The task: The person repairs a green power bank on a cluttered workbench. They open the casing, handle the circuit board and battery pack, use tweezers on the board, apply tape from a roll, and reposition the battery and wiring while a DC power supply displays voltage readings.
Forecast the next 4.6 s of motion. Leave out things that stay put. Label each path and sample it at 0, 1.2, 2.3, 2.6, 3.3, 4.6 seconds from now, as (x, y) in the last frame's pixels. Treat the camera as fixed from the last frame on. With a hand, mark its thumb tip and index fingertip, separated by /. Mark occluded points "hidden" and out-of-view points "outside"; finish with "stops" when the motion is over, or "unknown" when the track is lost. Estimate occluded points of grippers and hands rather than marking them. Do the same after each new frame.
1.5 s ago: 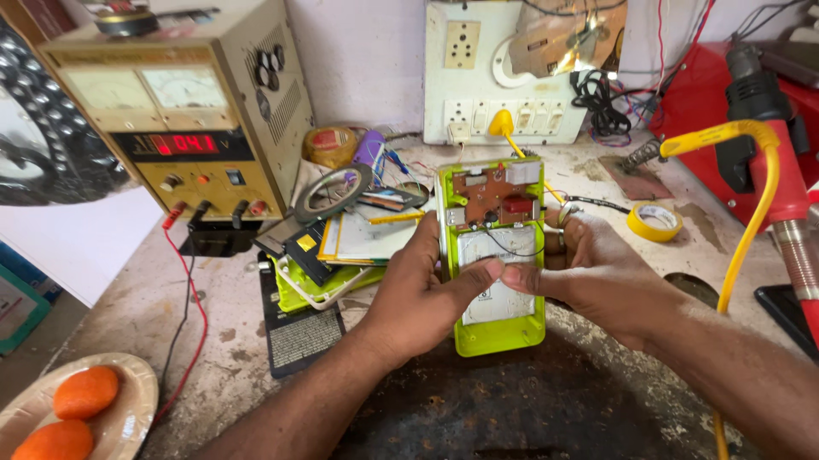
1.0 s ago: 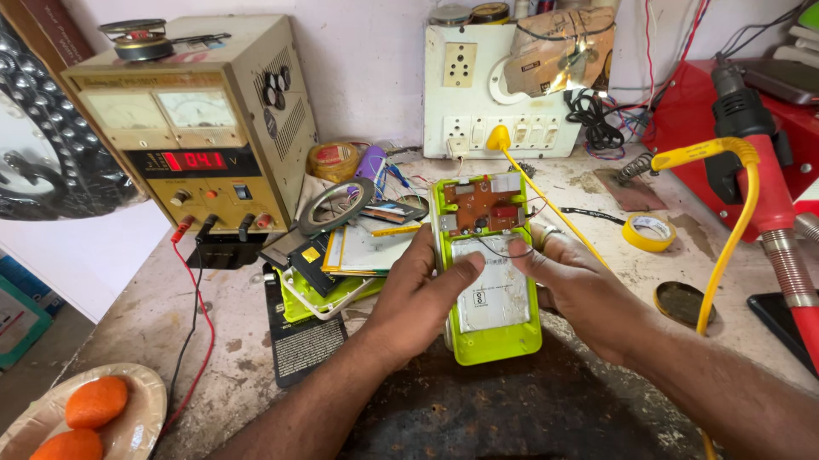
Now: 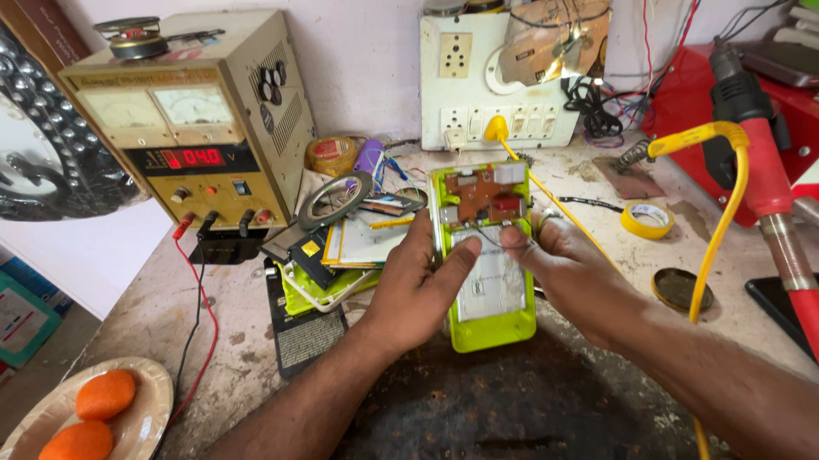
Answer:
open green power bank: (484, 256) (475, 256) (495, 250) (498, 250) (500, 256) (490, 249)
black tweezers: hidden (583, 299) (595, 219) (596, 223) (599, 226) (594, 204)
left hand: (471, 246)/(463, 213) (476, 270)/(457, 211) (490, 273)/(454, 204) (491, 276)/(458, 202) (495, 279)/(462, 199) (484, 261)/(467, 203)
right hand: (504, 233)/(489, 238) (554, 292)/(558, 261) (578, 236)/(579, 218) (575, 238)/(582, 223) (572, 241)/(585, 229) (583, 221)/(584, 196)

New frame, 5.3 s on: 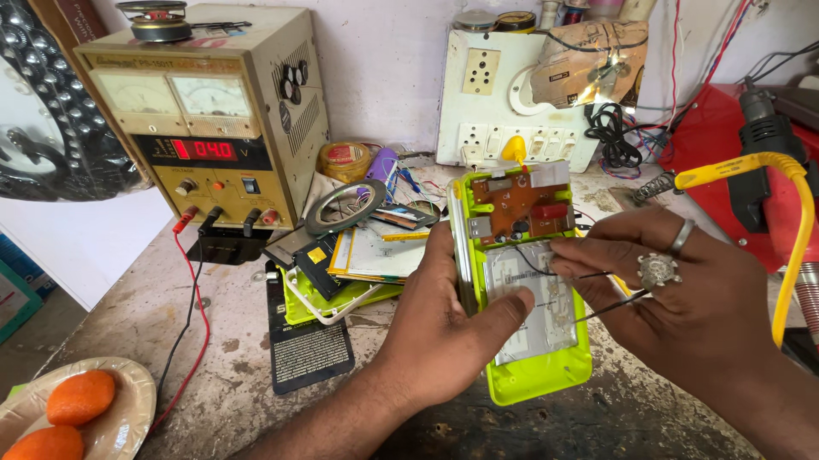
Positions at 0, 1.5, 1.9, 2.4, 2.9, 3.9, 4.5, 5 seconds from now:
open green power bank: (525, 279) (503, 330) (501, 306) (511, 312) (506, 308) (498, 302) (495, 301) (489, 301)
black tweezers: (614, 291) (586, 249) (633, 241) (614, 255) (608, 262) (575, 295) (590, 250) (574, 282)
left hand: (522, 300)/(494, 224) (499, 260)/(506, 249) (486, 245)/(491, 229) (513, 274)/(472, 227) (501, 262)/(454, 196) (513, 271)/(445, 194) (517, 282)/(439, 196) (510, 280)/(430, 205)
right hand: (574, 278)/(566, 245) (553, 265)/(546, 235) (588, 251)/(577, 242) (571, 267)/(566, 258) (561, 276)/(562, 267) (541, 307)/(537, 282) (563, 270)/(551, 262) (547, 301)/(540, 276)

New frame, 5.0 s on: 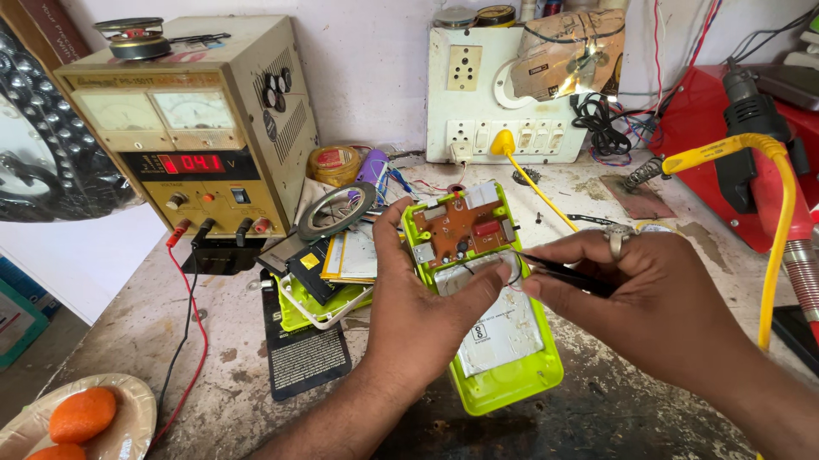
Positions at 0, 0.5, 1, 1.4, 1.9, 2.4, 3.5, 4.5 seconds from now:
open green power bank: (482, 296) (487, 296) (499, 302) (505, 307) (500, 302) (505, 308) stops
black tweezers: (567, 272) (564, 267) (569, 275) (567, 278) (560, 287) (615, 243) (587, 254) (554, 249)
left hand: (501, 275)/(420, 204) (514, 278)/(422, 203) (516, 280)/(431, 206) (506, 277)/(440, 209) (510, 277)/(434, 206) (502, 270)/(470, 221) (483, 271)/(437, 204) (483, 264)/(435, 199)
right hand: (541, 293)/(533, 269) (527, 290)/(535, 269) (523, 295)/(532, 268) (528, 293)/(541, 270) (542, 297)/(519, 258) (562, 260)/(549, 247) (553, 259)/(562, 242) (566, 259)/(561, 250)

